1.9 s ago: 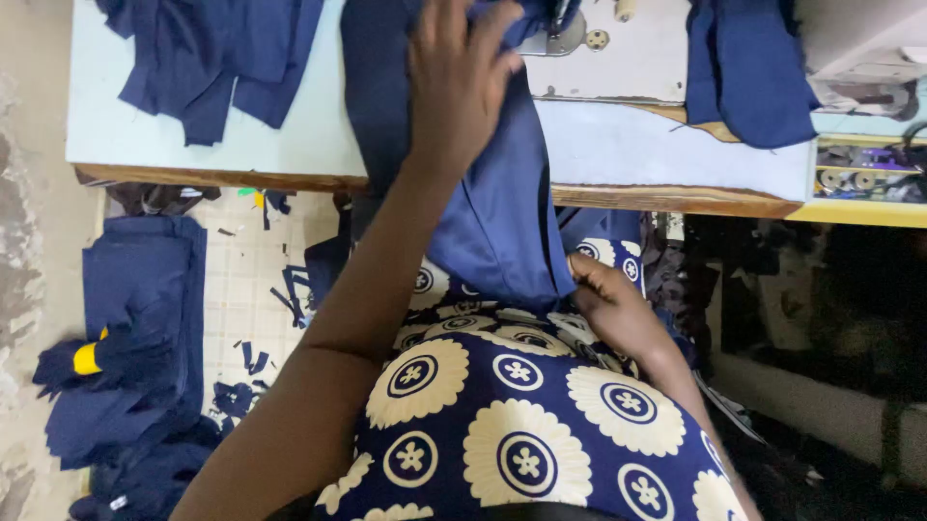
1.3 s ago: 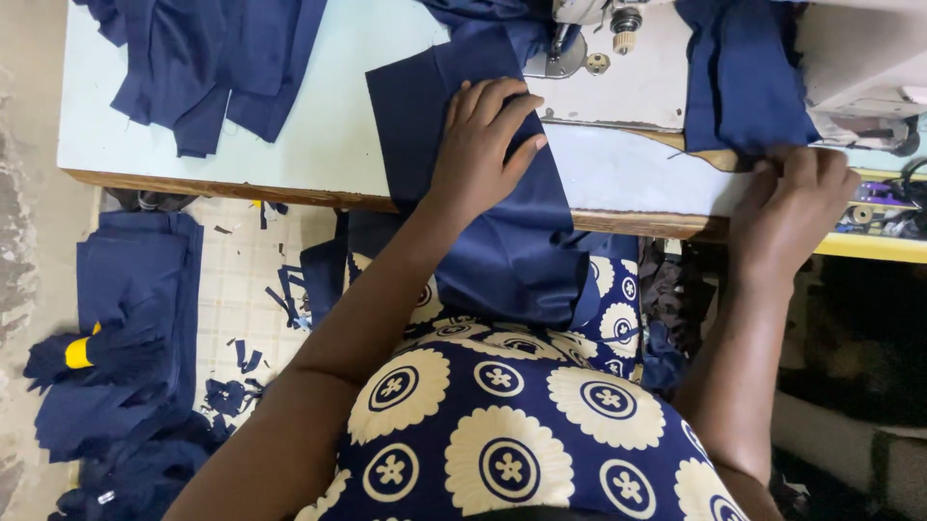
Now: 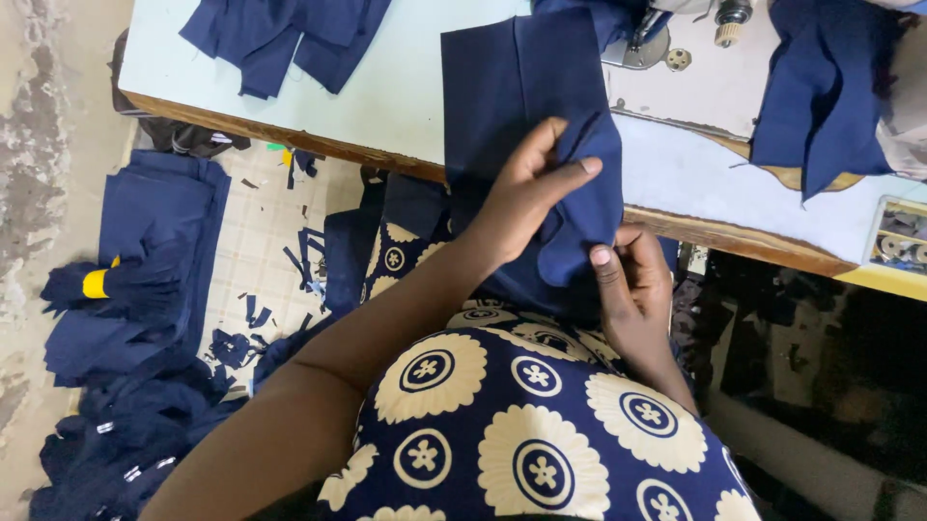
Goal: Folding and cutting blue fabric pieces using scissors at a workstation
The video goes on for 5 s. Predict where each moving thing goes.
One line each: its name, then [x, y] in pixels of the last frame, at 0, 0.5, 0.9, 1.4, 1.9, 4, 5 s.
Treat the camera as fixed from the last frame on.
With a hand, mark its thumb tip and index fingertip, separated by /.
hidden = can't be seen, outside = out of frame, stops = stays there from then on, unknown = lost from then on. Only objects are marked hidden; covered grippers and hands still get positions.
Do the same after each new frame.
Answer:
large navy fabric panel: [492, 152] [477, 133] [514, 213] [520, 213] [517, 240] [620, 160] [546, 80]
small navy fabric piece: [587, 203] [554, 208] [567, 185] [578, 179] [577, 197] [626, 118] [618, 72]
left hand: [601, 165]/[597, 139] [574, 153]/[570, 144] [574, 102]/[570, 109] [579, 109]/[565, 110] [581, 160]/[591, 130] [613, 98]/[646, 58] [606, 155]/[615, 141]
right hand: [602, 249]/[596, 250] [551, 262]/[553, 261] [579, 239]/[577, 240] [595, 235]/[596, 238] [589, 241]/[602, 237] [892, 202]/[866, 222] [579, 239]/[611, 192]

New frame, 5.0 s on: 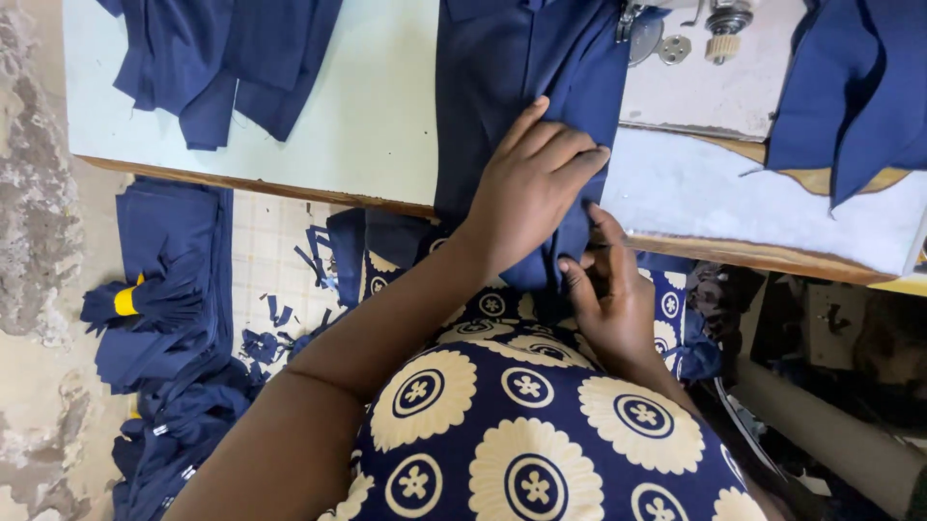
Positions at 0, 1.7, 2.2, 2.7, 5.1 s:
large navy fabric panel: [507, 101] [517, 128] [532, 147] hidden hidden
left hand: [594, 166]/[603, 149] [601, 41]/[614, 77] [623, 64]/[633, 83] unknown

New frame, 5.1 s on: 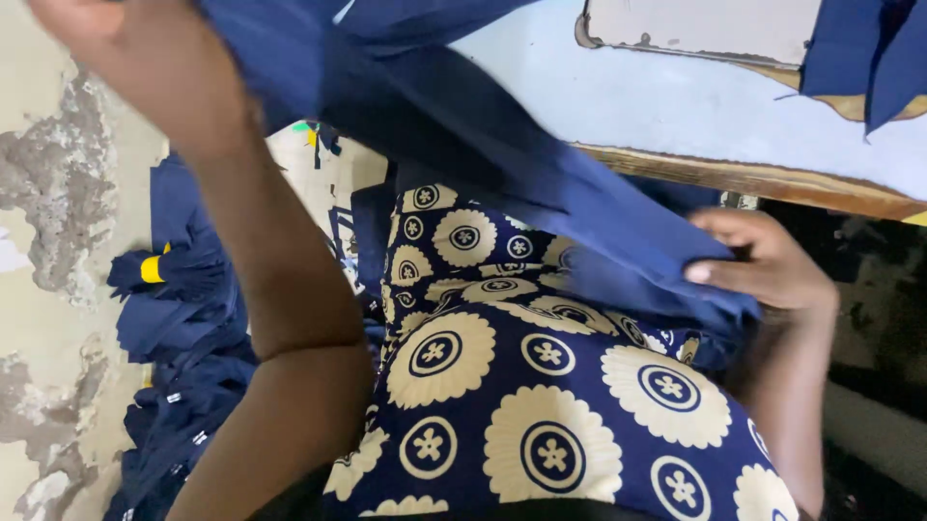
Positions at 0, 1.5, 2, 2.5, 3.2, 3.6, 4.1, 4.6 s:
wide navy fabric panel: [485, 145] [505, 185] [516, 131] [509, 120] [509, 103] [491, 80] [469, 85] [457, 90]
right hand: [685, 270]/[665, 237] [883, 226]/[874, 213] unknown

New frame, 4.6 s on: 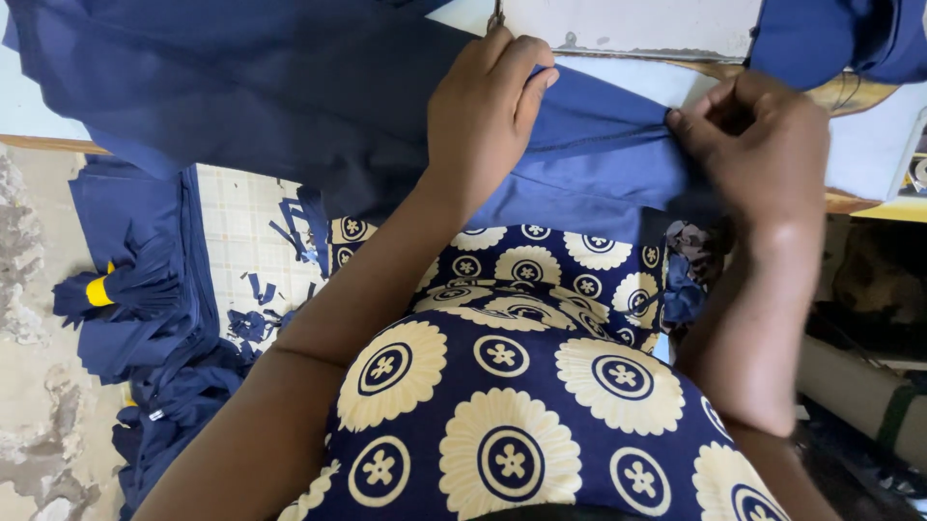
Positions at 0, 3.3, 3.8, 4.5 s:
wide navy fabric panel: [377, 116] [429, 96] [428, 96] [454, 64]
left hand: [548, 65]/[544, 72] [590, 43]/outside [584, 40]/outside [547, 66]/[593, 36]

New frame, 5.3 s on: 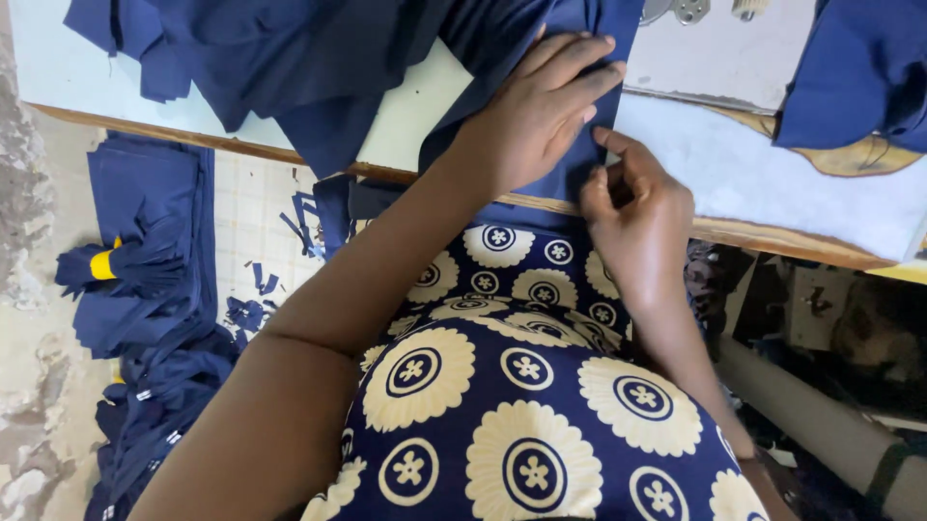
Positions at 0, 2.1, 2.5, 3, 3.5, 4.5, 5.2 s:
long navy fabric panel: hidden [605, 229] [595, 250] [565, 254] [500, 316] [453, 238] [446, 244]
left hand: [589, 100]/[624, 70] [399, 92]/[425, 99] [473, 246]/[473, 231] [391, 251]/[406, 226] [512, 299]/[495, 289] [398, 195]/[400, 118] [152, 159]/[92, 135]
right hand: [600, 173]/[597, 133] [487, 236]/[481, 223] [481, 238]/[477, 250] [459, 248]/[461, 241] [820, 382]/[712, 336] [488, 299]/[506, 196] [749, 330]/[731, 316]

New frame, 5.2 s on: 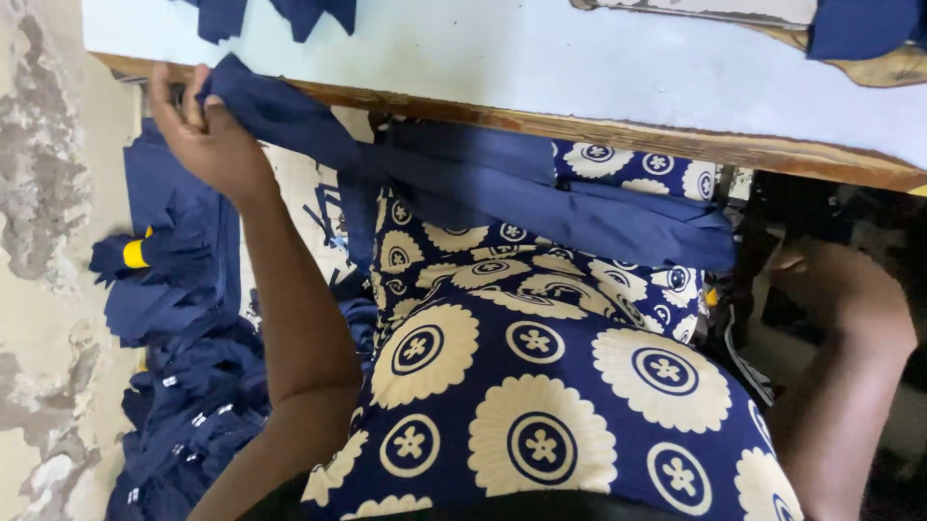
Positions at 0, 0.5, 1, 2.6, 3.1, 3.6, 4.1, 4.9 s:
long navy fabric panel: [478, 188] [457, 126] [569, 84] [544, 136] [580, 128] [511, 32] [511, 32] [535, 170]
small rounded navy fabric piece: hidden hidden outside outside outside outside [470, 62] [604, 77]
left hand: [204, 99]/[154, 69] outside outside unknown
right hand: [782, 283]/[762, 272] [644, 223]/[631, 217] [719, 161]/[710, 157] [599, 198]/[601, 206] [877, 1]/[881, 9] [662, 166]/[657, 164] [701, 135]/[721, 97] [622, 149]/[607, 151]

